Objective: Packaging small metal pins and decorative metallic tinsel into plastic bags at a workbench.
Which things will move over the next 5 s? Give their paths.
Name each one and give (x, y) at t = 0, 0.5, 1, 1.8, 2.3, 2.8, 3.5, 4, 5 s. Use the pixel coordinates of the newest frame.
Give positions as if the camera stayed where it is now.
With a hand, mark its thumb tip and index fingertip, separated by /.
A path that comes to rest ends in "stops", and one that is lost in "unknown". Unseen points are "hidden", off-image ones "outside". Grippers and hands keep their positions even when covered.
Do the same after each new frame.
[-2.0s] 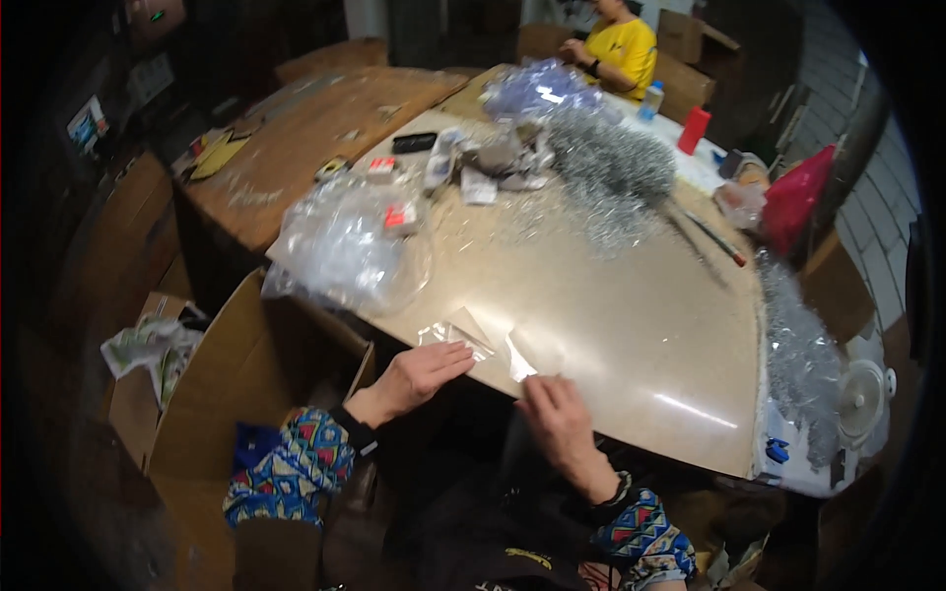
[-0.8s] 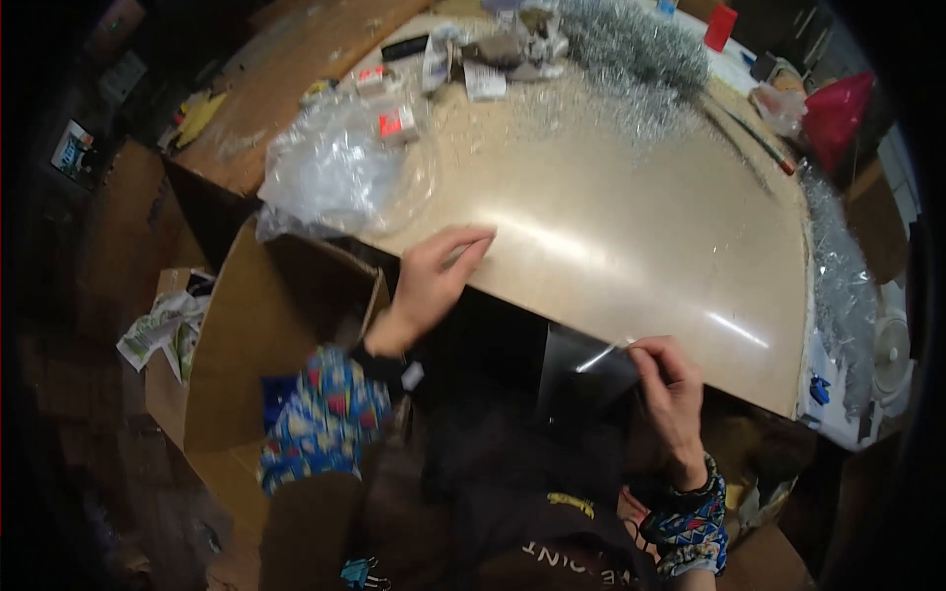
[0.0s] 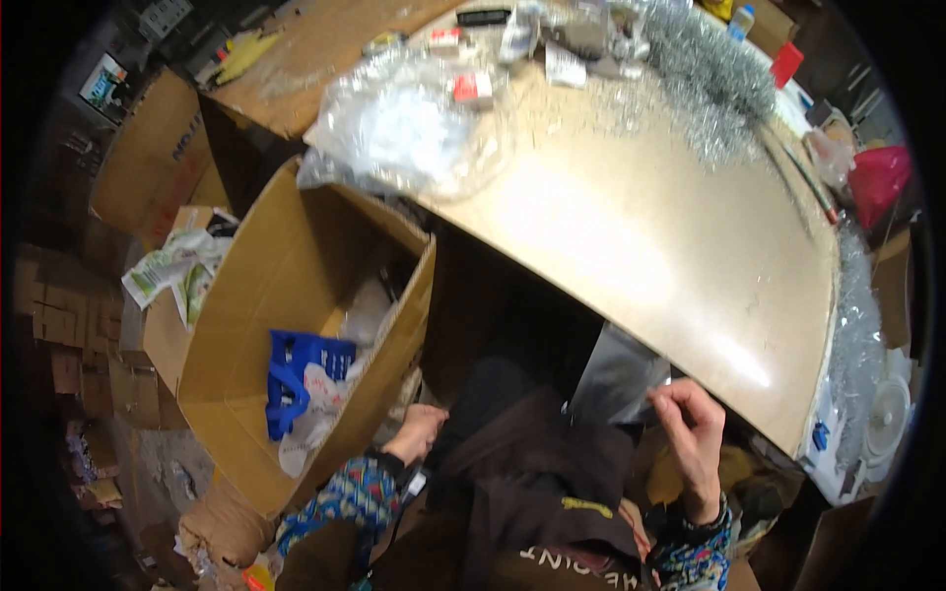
small clear plastic bag: (618, 387) (616, 395) (580, 485) (543, 447) (524, 439) (676, 412) (653, 380) (591, 444) hidden
left hand: (445, 405)/(446, 412) (434, 115)/(434, 106) (437, 135)/(446, 122) (533, 380)/(542, 379) (500, 310)/(499, 302) (520, 383)/(519, 367) (637, 346)/(637, 334) (579, 403)/(568, 404) (545, 404)/(546, 393)
right hand: (653, 404)/(651, 402) (654, 413)/(654, 410) (585, 497)/(587, 491) (568, 429)/(562, 409) (523, 403)/(521, 407) (697, 350)/(688, 345) (670, 366)/(666, 355) (624, 420)/(620, 410) (618, 167)/(622, 151)

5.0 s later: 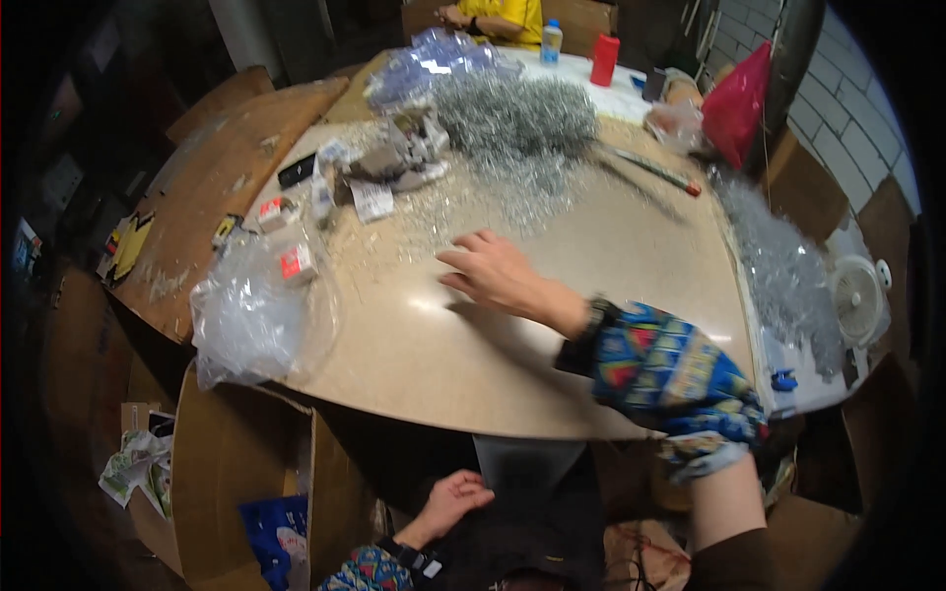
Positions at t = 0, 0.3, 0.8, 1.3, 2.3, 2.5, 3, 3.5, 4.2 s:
small clear plastic bag: hidden hidden hidden (507, 518) (501, 516) (497, 515) (493, 508) (532, 393) (529, 363)
handful of metal pins: hidden (466, 255) (551, 358) (522, 431) (503, 501) (496, 510) (493, 506) (532, 393) (529, 365)
left hand: (484, 496)/(483, 486) (483, 499)/(483, 491) (486, 499)/(498, 491) (492, 514)/(503, 505) (504, 521)/(515, 505) (505, 526)/(513, 512) (505, 515)/(516, 498) (546, 417)/(555, 381) (543, 385)/(549, 353)
right hand: (444, 281)/(444, 262) (432, 283)/(428, 251) (558, 349)/(563, 314) (529, 423)/(531, 378) (533, 505)/(512, 490) (529, 518)/(505, 503) (520, 494)/(515, 481) (563, 368)/(561, 357) (592, 316)/(587, 302)

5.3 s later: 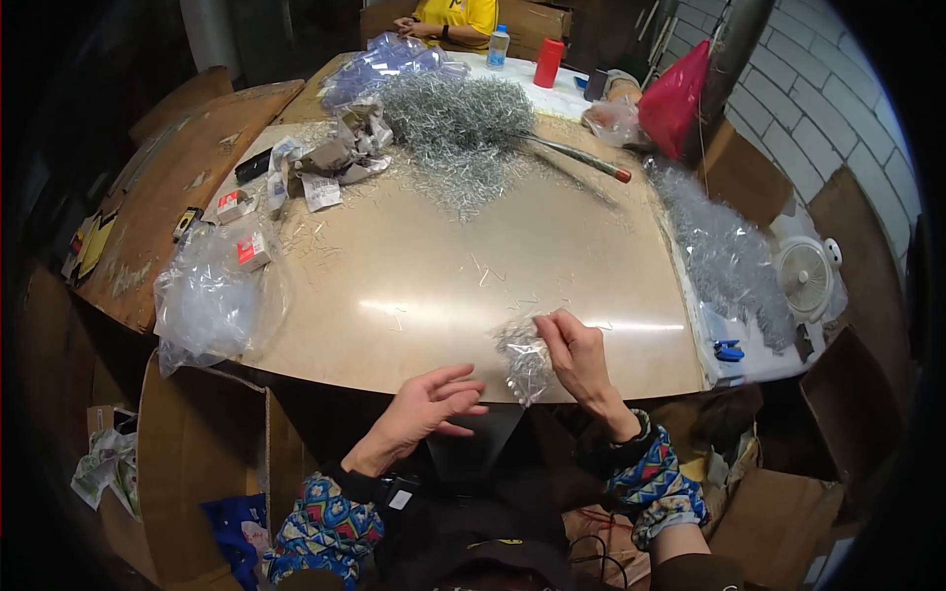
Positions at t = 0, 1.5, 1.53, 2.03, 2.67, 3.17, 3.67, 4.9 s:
small clear plastic bag: (525, 359) (539, 386) (530, 387) (502, 388) (483, 354) (495, 300) (485, 423) (455, 506)
handful of metal pins: (525, 359) (552, 382) (544, 385) (514, 388) (496, 357) (511, 289) (524, 289) (524, 289)
left hand: (475, 390)/(479, 375) (513, 393)/(520, 374) (527, 395)/(536, 379) (492, 402)/(502, 386) (482, 356)/(493, 348) (450, 285)/(484, 305) (460, 391)/(468, 371) (441, 494)/(438, 487)
right hand: (536, 322)/(541, 328) (561, 346)/(563, 351) (554, 346)/(555, 349) (517, 379)/(515, 369) (513, 328)/(515, 325) (524, 250)/(529, 250) (503, 388)/(495, 373) (492, 497)/(486, 492)

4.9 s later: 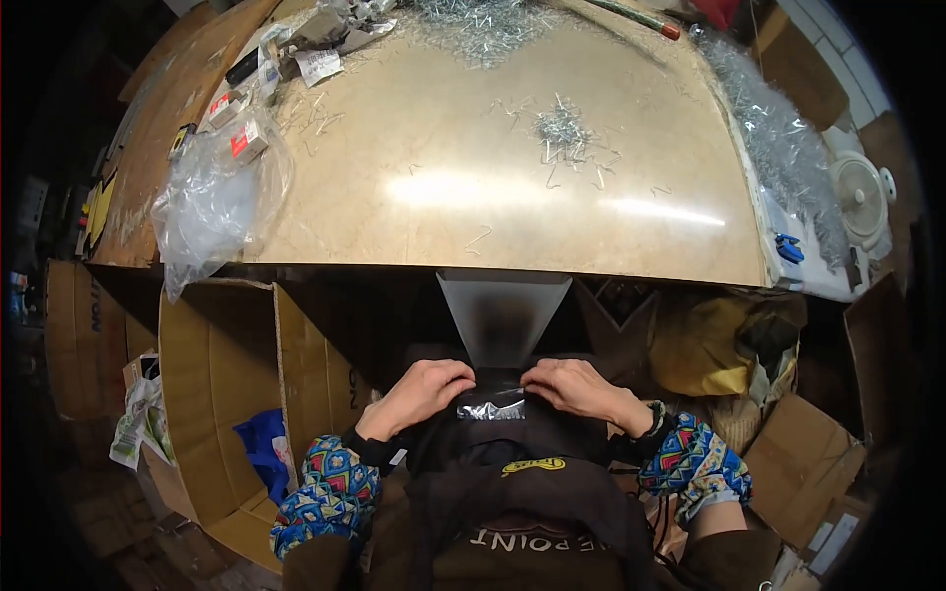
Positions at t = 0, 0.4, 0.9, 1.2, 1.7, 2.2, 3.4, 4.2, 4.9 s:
small clear plastic bag: (491, 402) (503, 395) (497, 380) (500, 372) (502, 367) (504, 372) hidden hidden hidden
handful of metal pins: (562, 130) (562, 130) (545, 134) (527, 106) (523, 77) (530, 118) (569, 114) hidden hidden
left hand: (475, 387)/(472, 380) (470, 375)/(471, 370) (468, 359)/(462, 349) (471, 353)/(467, 344) (473, 350)/(468, 343) (475, 349)/(471, 342) (481, 352)/(477, 345) (516, 335)/(516, 324) (492, 347)/(492, 336)
right hand: (531, 391)/(525, 384) (537, 384)/(533, 374) (544, 120)/(554, 109) (539, 104)/(549, 87) (538, 46)/(541, 44) (564, 121)/(543, 101) (539, 162)/(542, 153) (291, 170)/(303, 178) (525, 173)/(511, 145)

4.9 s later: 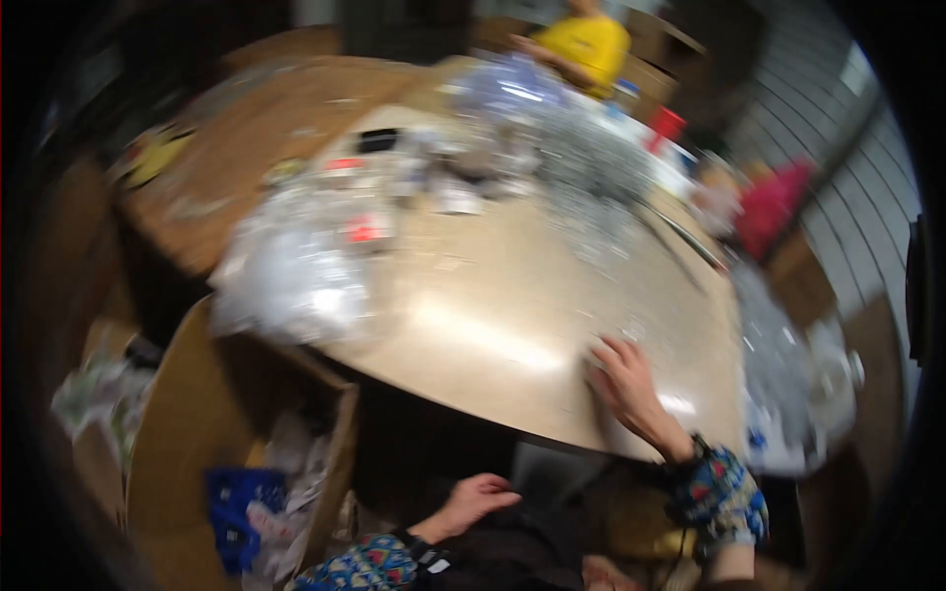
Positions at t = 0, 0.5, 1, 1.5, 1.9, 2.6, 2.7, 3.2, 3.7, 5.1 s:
handful of metal pins: hidden (614, 362) (620, 361) (624, 355) (624, 355) (624, 355) (620, 356) (598, 360) hidden (492, 540)
left hand: (512, 496)/(510, 486) (487, 499)/(487, 498) (487, 495)/(487, 493) (497, 496)/(496, 494) (507, 497)/(510, 493) (507, 498)/(515, 500) (496, 499)/(501, 502) (490, 496)/(501, 495) (497, 524)/(508, 517) (488, 554)/(512, 530)
right hand: (596, 372)/(596, 349) (615, 380)/(615, 356) (661, 342)/(656, 329) (586, 391)/(590, 383) (554, 383)/(555, 388) (524, 354)/(517, 325) (550, 364)/(547, 335) (620, 359)/(617, 330) (529, 389)/(536, 358) (558, 532)/(554, 500)

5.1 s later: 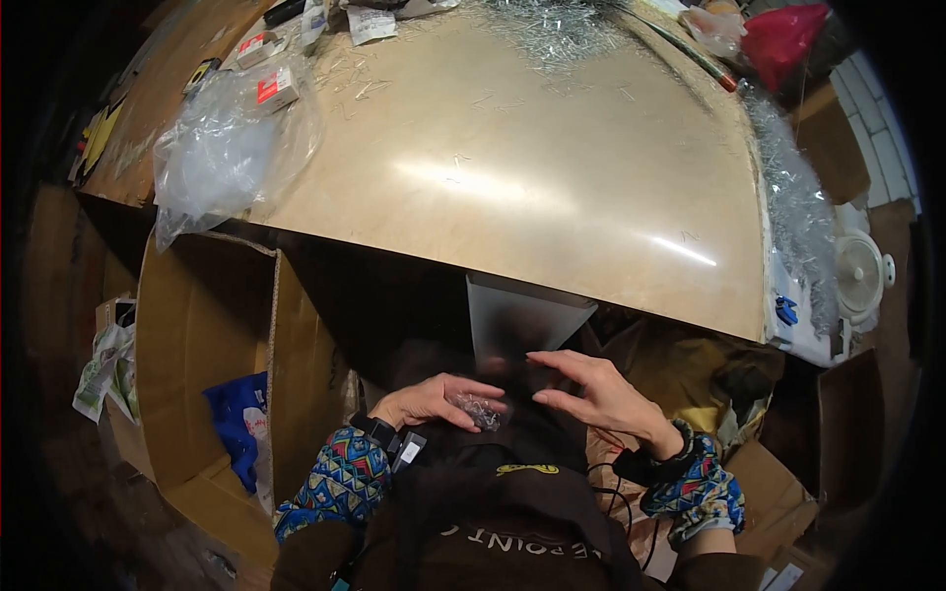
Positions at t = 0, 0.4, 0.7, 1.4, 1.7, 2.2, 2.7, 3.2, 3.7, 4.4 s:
small clear plastic bag: (476, 411) (497, 365) (510, 367) (547, 342) (699, 287) (770, 262) hidden hidden hidden hidden
handful of metal pins: (476, 411) (495, 365) (507, 365) (543, 342) (694, 289) (770, 265) hidden hidden hidden hidden
hand rake with red-tipped handle: (692, 53) (692, 53) (692, 53) (692, 53) (692, 53) (692, 53) (679, 56) (715, 85) (749, 123) (808, 51)
crumpled newspaper wrapping: (384, 10) (384, 10) (384, 10) (384, 10) (384, 10) (384, 10) (395, 1) outside outside (431, 28)
large tangled heap of metal pins: (556, 22) (556, 22) (556, 22) (556, 22) (556, 22) (556, 22) (556, 22) outside (627, 7) outside
left hand: (471, 428)/(501, 396) (510, 397)/(528, 374) (524, 389)/(535, 376) (527, 367)/(539, 335) (489, 331)/(506, 316) (541, 231)/(560, 174) outside outside (506, 16)/outside (448, 23)/outside
right hand: (541, 402)/(535, 357) (507, 386)/(512, 336) (525, 355)/(525, 335) (549, 327)/(563, 316) (719, 273)/(715, 277) (612, 210)/(636, 166) (722, 73)/(717, 78) (759, 102)/(754, 98) (794, 135)/(790, 133) unknown

